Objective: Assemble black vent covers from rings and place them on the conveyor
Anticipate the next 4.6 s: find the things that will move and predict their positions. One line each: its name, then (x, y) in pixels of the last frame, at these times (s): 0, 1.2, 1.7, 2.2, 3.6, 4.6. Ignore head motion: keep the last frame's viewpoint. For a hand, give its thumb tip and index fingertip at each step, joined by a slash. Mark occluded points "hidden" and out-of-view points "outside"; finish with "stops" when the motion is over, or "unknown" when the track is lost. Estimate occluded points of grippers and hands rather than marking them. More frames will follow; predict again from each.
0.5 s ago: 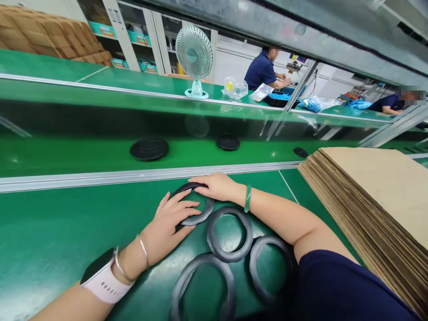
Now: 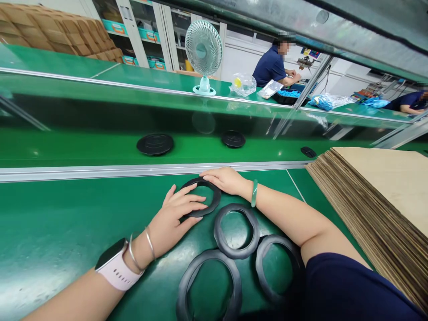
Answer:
black plastic ring: (199, 198) (180, 190) (183, 187) (186, 184) (190, 187) (188, 187)
small black vent disc: (308, 152) (308, 152) hidden hidden (184, 181) (187, 187)
left hand: (199, 213)/(205, 207) (179, 197)/(182, 183) unknown
right hand: (205, 177)/(199, 176) (214, 167)/(211, 166) (288, 143)/(291, 139) unknown

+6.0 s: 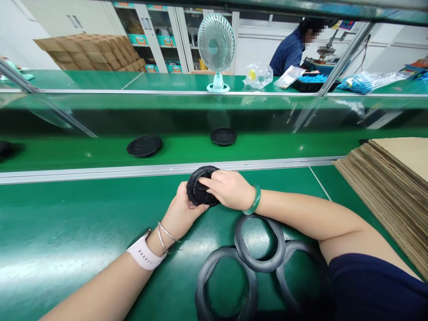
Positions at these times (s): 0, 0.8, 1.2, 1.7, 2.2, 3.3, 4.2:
black plastic ring: (205, 186) (208, 189) (206, 190) (253, 132) (271, 145) stops
small black vent disc: (204, 187) (208, 188) (206, 188) (253, 130) (271, 144) stops
left hand: (210, 203)/(198, 187) (211, 203)/(198, 182) (203, 191)/(198, 183) (204, 189)/(196, 178) (208, 193)/(203, 183) (213, 201)/(212, 194) (240, 272)/(252, 237)
right hand: (207, 188)/(200, 181) (209, 177)/(214, 174) (205, 195)/(204, 176) (256, 140)/(254, 131) (228, 161)/(225, 148) (219, 168)/(212, 161) (217, 169)/(213, 156)

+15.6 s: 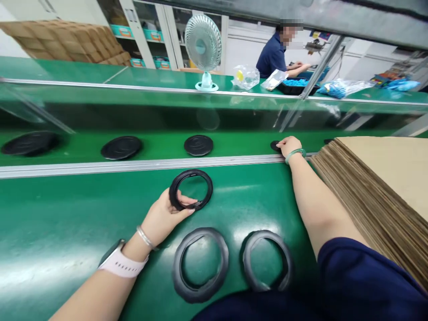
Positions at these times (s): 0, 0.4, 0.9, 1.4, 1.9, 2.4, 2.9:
small black vent disc: (276, 145) (193, 181) (195, 190) (195, 191) (195, 193) (196, 190) (195, 194)
left hand: (197, 207)/(182, 198) (198, 207)/(183, 195) (201, 209)/(187, 194) (201, 209)/(186, 196) (202, 210)/(185, 193) (201, 210)/(182, 191) (191, 198)/(184, 190)
right hand: (278, 145)/(278, 145) (207, 173)/(207, 176) (199, 193)/(198, 194) (198, 193)/(199, 194) (197, 194)/(190, 190) (203, 179)/(200, 169) (195, 195)/(199, 181)

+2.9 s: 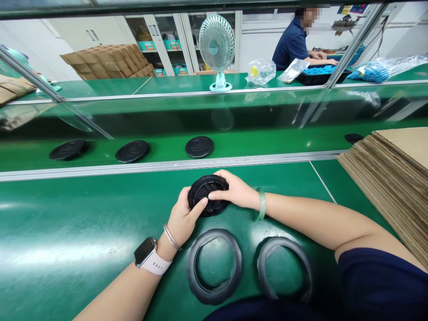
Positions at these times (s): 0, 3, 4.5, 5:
bunch of black plastic rings: hidden (26, 303) hidden (235, 195)
left hand: (206, 198)/(200, 190) (40, 307)/(41, 287) unknown
right hand: (209, 195)/(213, 181) outside unknown

